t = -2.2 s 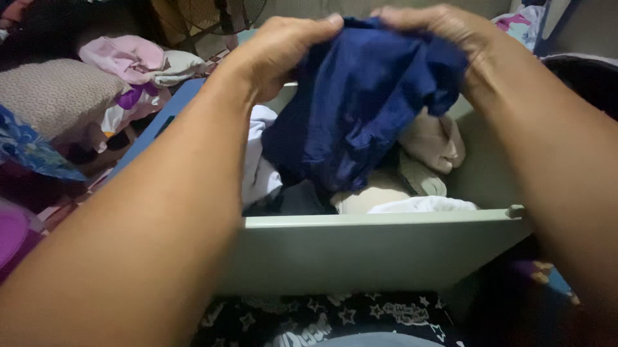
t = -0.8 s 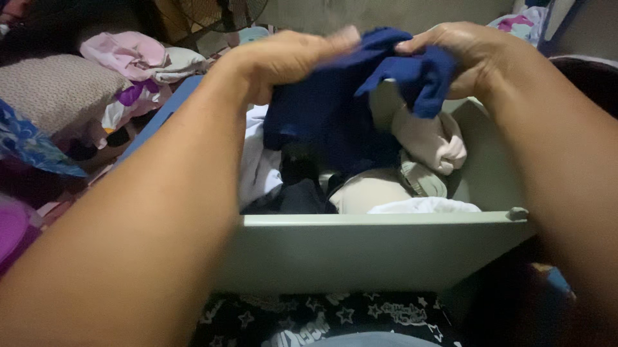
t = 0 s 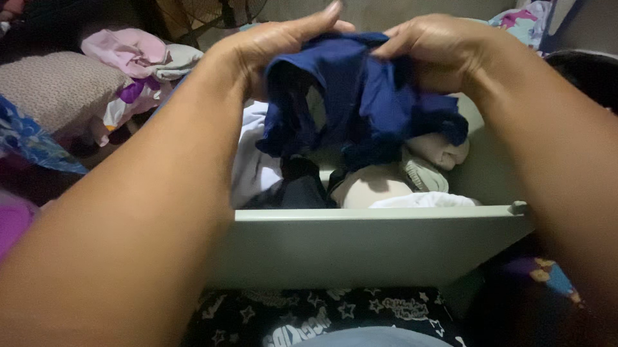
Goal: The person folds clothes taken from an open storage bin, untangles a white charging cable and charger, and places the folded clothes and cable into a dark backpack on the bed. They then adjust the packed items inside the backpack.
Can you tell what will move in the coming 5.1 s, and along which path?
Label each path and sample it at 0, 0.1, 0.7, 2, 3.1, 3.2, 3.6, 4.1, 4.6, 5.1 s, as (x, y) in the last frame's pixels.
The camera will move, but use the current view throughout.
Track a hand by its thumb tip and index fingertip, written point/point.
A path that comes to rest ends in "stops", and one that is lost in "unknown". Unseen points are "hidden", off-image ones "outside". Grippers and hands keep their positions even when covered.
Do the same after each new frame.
navy blue garment: (352, 92) (366, 87) (360, 102) (326, 37) (366, 64) (374, 84) (391, 32) (360, 44) (354, 36) (342, 25)
left hand: (335, 15)/(348, 38) (349, 42)/(351, 59) (328, 50)/(329, 74) outside/(358, 11) (310, 39)/(302, 27) (343, 27)/(338, 25) (406, 72)/(390, 3) outside/(331, 12) outside/(310, 2) outside
right hand: (370, 53)/(351, 61) (374, 46)/(352, 51) (364, 90)/(364, 83) outside (370, 41)/(365, 62) (370, 52)/(366, 71) (408, 5)/(387, 29) (360, 7)/(347, 23) (375, 33)/(373, 34) outside

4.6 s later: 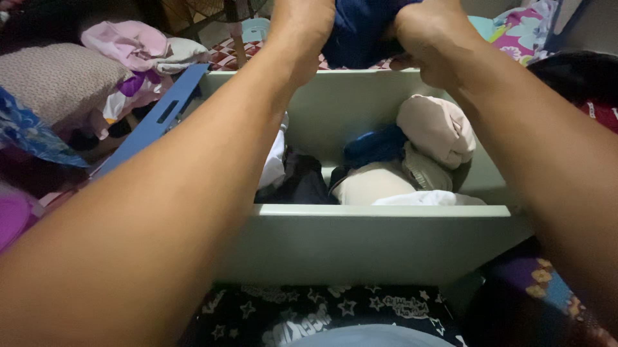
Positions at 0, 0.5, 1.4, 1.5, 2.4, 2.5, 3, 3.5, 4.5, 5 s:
navy blue garment: (365, 32) (353, 20) (366, 35) (372, 40) (359, 36) (362, 38) (379, 29) (374, 27) (359, 27) (401, 31)
left hand: outside outside (349, 10)/(357, 27) (352, 3)/(358, 21) outside outside outside outside/(353, 17) outside/(336, 2) outside/(372, 4)
right hand: (387, 29)/(384, 31) outside (373, 13)/(362, 18) (380, 22)/(369, 22) (364, 9)/(347, 29) outside/(340, 24) outside outside outside outside

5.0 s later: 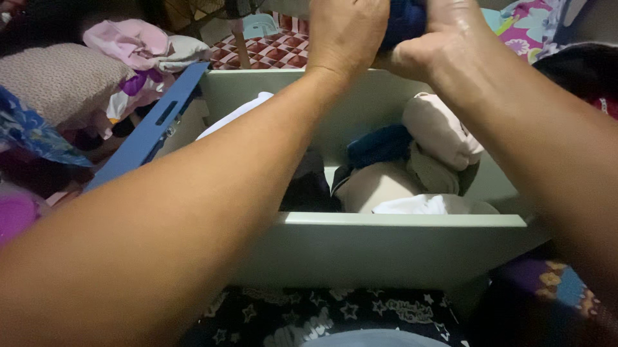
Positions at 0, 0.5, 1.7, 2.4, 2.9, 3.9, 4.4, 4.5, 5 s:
navy blue garment: (404, 21) (381, 17) (423, 60) (446, 144) (441, 143) (394, 139) stops
white charger with cable: hidden hidden (324, 155) (323, 114) (303, 103) (325, 60) (327, 117) (325, 116) (330, 84)
left hand: outside outside (341, 132)/(335, 135) (296, 97)/(296, 100) outside outside (345, 81)/(342, 92) (342, 79)/(341, 86) (320, 51)/(336, 64)
right hand: outside outside (401, 13)/(399, 28) (385, 171)/(391, 171) (362, 163)/(371, 163) (339, 72)/(338, 81) outside outside (399, 18)/(391, 14)

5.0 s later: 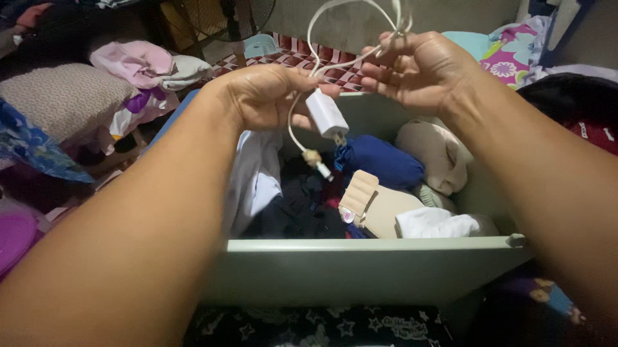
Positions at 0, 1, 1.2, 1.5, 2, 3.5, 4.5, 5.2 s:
white charger with cable: (327, 106) (368, 51) (410, 35) (415, 33) (376, 54) (339, 76) (375, 57) (375, 63)
left hand: (317, 76)/(332, 88) (348, 27)/(363, 30) (356, 24)/(368, 31) (322, 0)/(338, 6) (376, 46)/(374, 77) (295, 6)/(301, 23) (366, 33)/(379, 42) (361, 42)/(366, 46)
right hand: (392, 45)/(384, 42) (366, 61)/(363, 30) (404, 27)/(402, 6) (414, 36)/(409, 2) (375, 56)/(362, 32) outside/(486, 2) (389, 20)/(381, 31) (384, 36)/(371, 55)

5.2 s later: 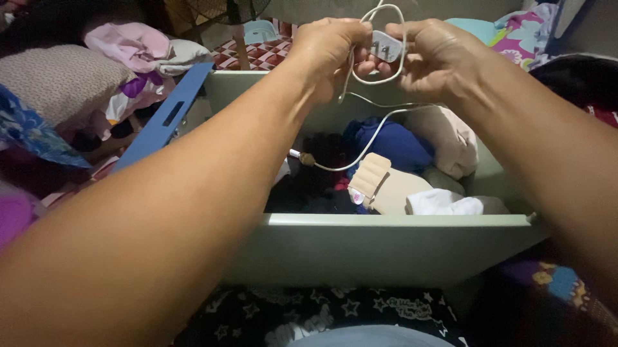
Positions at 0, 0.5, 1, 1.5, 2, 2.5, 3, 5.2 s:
white charger with cable: (382, 50) (359, 50) (351, 75) (377, 64) (383, 105) (403, 46) (425, 50) (333, 132)
left hand: (369, 28)/(373, 32) (352, 24)/(358, 30) (353, 23)/(360, 36) outside/(296, 16) (358, 6)/(353, 32) (302, 20)/(305, 41) outside (346, 13)/(349, 31)
right hand: (392, 22)/(378, 43) (372, 18)/(359, 46) (353, 54)/(354, 61) (376, 52)/(349, 55) (364, 71)/(360, 94) outside outside/(495, 2) unknown

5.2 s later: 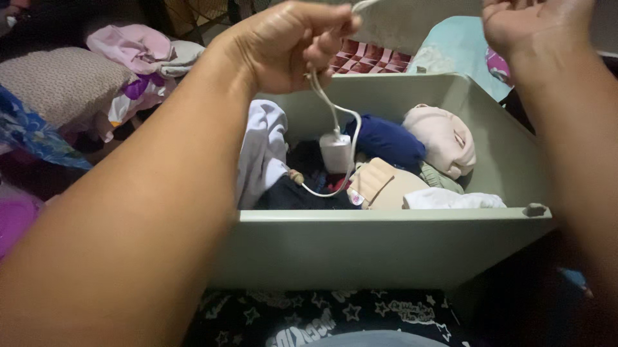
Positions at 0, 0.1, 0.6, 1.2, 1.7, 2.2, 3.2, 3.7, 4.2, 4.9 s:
white charger with cable: (334, 130) (327, 118) (333, 85) (356, 106) (381, 128) (363, 110) (341, 110) stops
left hand: (347, 10)/(350, 28) (336, 16)/(338, 32) outside (353, 17)/(381, 46) (391, 42)/(407, 65) (363, 21)/(377, 32) (370, 13)/(369, 23) (370, 20)/(369, 24) (367, 11)/(363, 19) (364, 11)/(359, 25)

